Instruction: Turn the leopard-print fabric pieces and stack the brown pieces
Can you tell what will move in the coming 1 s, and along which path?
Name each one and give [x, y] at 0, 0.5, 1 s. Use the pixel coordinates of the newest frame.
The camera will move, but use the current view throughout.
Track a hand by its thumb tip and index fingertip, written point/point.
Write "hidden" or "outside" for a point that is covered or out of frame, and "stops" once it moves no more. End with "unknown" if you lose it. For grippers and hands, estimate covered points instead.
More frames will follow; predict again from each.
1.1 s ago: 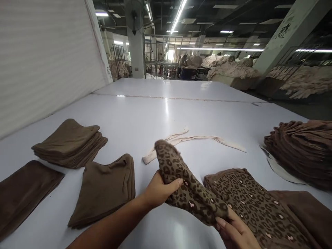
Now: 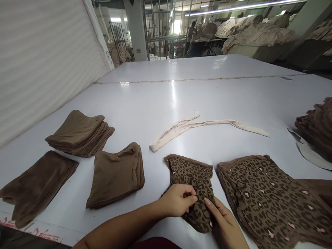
left hand: [200, 198]/[194, 202] [198, 207]/[197, 213] [193, 192]/[190, 199]
right hand: [205, 199]/[197, 192] [195, 200]/[196, 195] [197, 194]/[192, 190]

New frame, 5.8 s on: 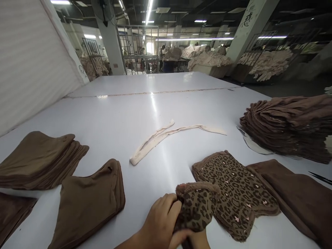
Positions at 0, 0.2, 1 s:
leopard-print fabric piece with brown lining: [196, 205] [190, 203] [183, 199]
left hand: [188, 226]/[184, 210] [169, 198]/[172, 206] [170, 188]/[168, 203]

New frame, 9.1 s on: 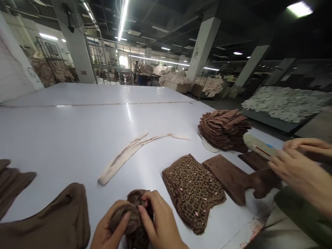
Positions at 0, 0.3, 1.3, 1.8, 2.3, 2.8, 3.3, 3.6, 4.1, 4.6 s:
leopard-print fabric piece with brown lining: [132, 218] [137, 203] [127, 214] [126, 219] [149, 212] [144, 213] [139, 194] [147, 203] [134, 208] [136, 206]
left hand: [134, 207]/[133, 204] [132, 198]/[133, 200] [123, 205]/[121, 205] [128, 199]/[129, 184] [135, 232]/[131, 246] [138, 207]/[135, 218] [137, 202]/[129, 203] [132, 203]/[129, 220] [126, 195]/[123, 208] [124, 193]/[122, 212]
right hand: [145, 208]/[142, 202] [144, 206]/[146, 203] [138, 204]/[144, 214] [137, 208]/[138, 221] [156, 181]/[158, 192] [157, 186]/[157, 173] [146, 195]/[153, 206] [156, 196]/[159, 207] [136, 223]/[137, 200] [143, 183]/[141, 187]

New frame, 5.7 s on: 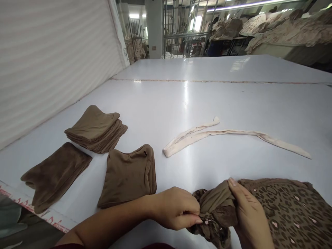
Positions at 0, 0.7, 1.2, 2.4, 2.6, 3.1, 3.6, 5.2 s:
leopard-print fabric piece with brown lining: [215, 211] [202, 197] [202, 196] [194, 202] [196, 204] [202, 200] [196, 187] [225, 231]
left hand: [202, 220]/[188, 222] [197, 174]/[195, 181] [188, 170]/[180, 180] [184, 171]/[183, 183] [189, 174]/[187, 185] [202, 196]/[195, 200] [187, 177]/[182, 188] [206, 221]/[199, 228]
right hand: [228, 181]/[225, 187] [199, 198]/[205, 202] [220, 196]/[218, 199] unknown

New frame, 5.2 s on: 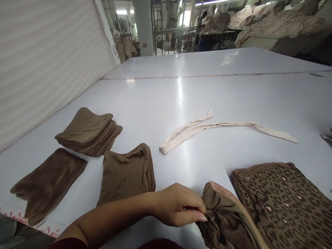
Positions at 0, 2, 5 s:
leopard-print fabric piece with brown lining: [223, 221] [209, 201] [216, 210]
left hand: [205, 214]/[198, 221] [186, 176]/[179, 186] [203, 184]/[189, 192]
right hand: [217, 184]/[211, 189] [229, 202]/[223, 194] [273, 245]/[257, 216]

